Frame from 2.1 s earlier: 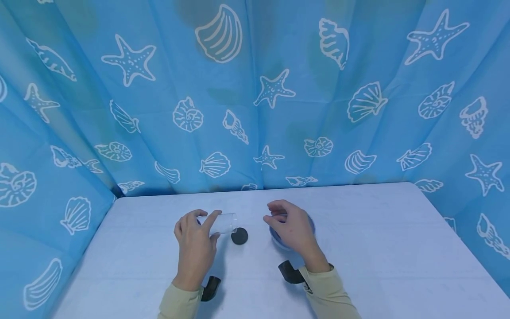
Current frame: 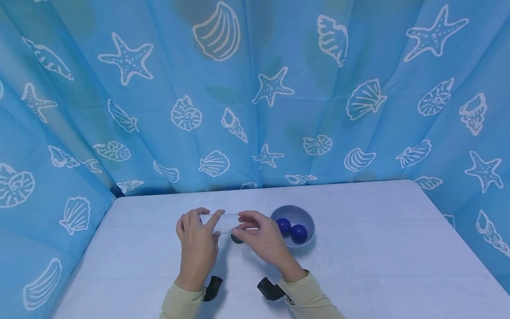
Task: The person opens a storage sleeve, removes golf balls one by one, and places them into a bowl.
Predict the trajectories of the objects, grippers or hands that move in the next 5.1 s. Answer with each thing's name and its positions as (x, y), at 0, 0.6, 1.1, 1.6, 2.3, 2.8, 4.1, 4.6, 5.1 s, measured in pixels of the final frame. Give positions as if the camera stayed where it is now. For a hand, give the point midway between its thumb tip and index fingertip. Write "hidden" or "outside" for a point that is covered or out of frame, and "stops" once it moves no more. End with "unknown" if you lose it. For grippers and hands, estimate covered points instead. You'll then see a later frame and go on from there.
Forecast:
blue golf ball: (199, 221) (200, 220) (202, 220) (228, 224) (238, 225) (239, 225) (255, 213) (265, 209) (276, 205)
right hand: (241, 218) (242, 219) (241, 221) (241, 221) (242, 220) (243, 219) (258, 209) (268, 205) (279, 202)

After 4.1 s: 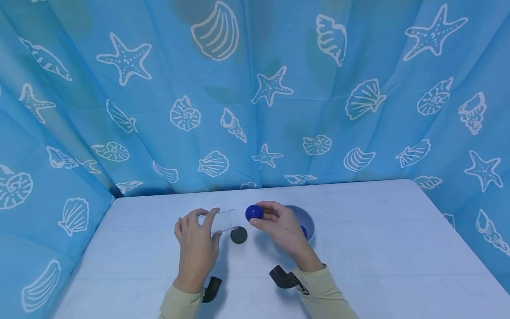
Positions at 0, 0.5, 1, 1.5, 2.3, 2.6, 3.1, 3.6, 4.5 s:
clear plastic storage tube: (219, 222) (219, 220) (218, 220) (217, 220) (214, 219) (213, 219) (211, 219) stops
blue golf ball: (254, 214) (264, 209) (275, 206) (280, 205) (285, 209) (285, 210) (286, 212) (286, 213) (286, 217)
right hand: (257, 209) (267, 205) (278, 202) (283, 202) (287, 205) (287, 206) (288, 207) (289, 210) (288, 213)

